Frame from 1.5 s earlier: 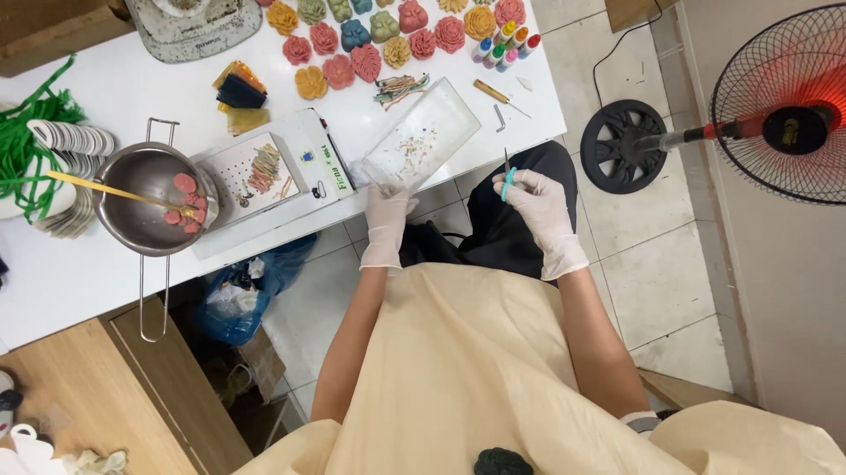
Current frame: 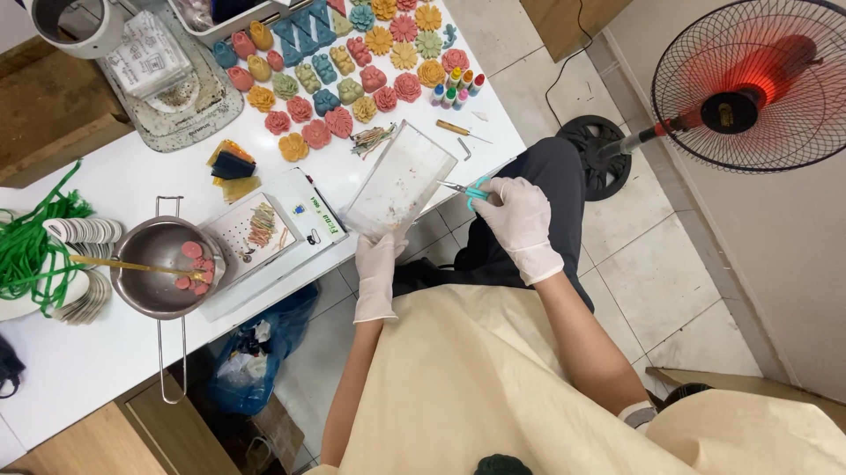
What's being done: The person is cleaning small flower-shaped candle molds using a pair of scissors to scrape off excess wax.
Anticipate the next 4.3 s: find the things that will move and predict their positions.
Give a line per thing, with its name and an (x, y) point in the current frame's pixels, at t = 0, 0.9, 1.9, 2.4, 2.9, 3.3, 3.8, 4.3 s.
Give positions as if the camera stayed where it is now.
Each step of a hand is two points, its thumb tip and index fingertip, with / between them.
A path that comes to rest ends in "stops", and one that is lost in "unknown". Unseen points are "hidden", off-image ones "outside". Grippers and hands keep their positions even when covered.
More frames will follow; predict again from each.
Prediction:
clear plastic tray: (400, 181) (331, 167) (344, 165) (329, 177) (323, 175) (315, 167) (300, 132) (316, 111)
small teal-handled scissors: (467, 190) (437, 157) (409, 162) (409, 162) (409, 162) (409, 162) (409, 162) hidden
left hand: (389, 234)/(387, 228) (361, 225)/(362, 215) (349, 227)/(349, 221) (338, 239)/(326, 225) (328, 229)/(321, 218) (317, 222)/(317, 220) (329, 197)/(314, 188) (332, 184)/(318, 172)
right hand: (474, 202)/(483, 189) (443, 169)/(450, 172) (360, 111)/(327, 73) (356, 138)/(322, 89) (370, 107)/(318, 22) (366, 101)/(321, 16) (316, 111)/(293, 105) (304, 163)/(287, 162)

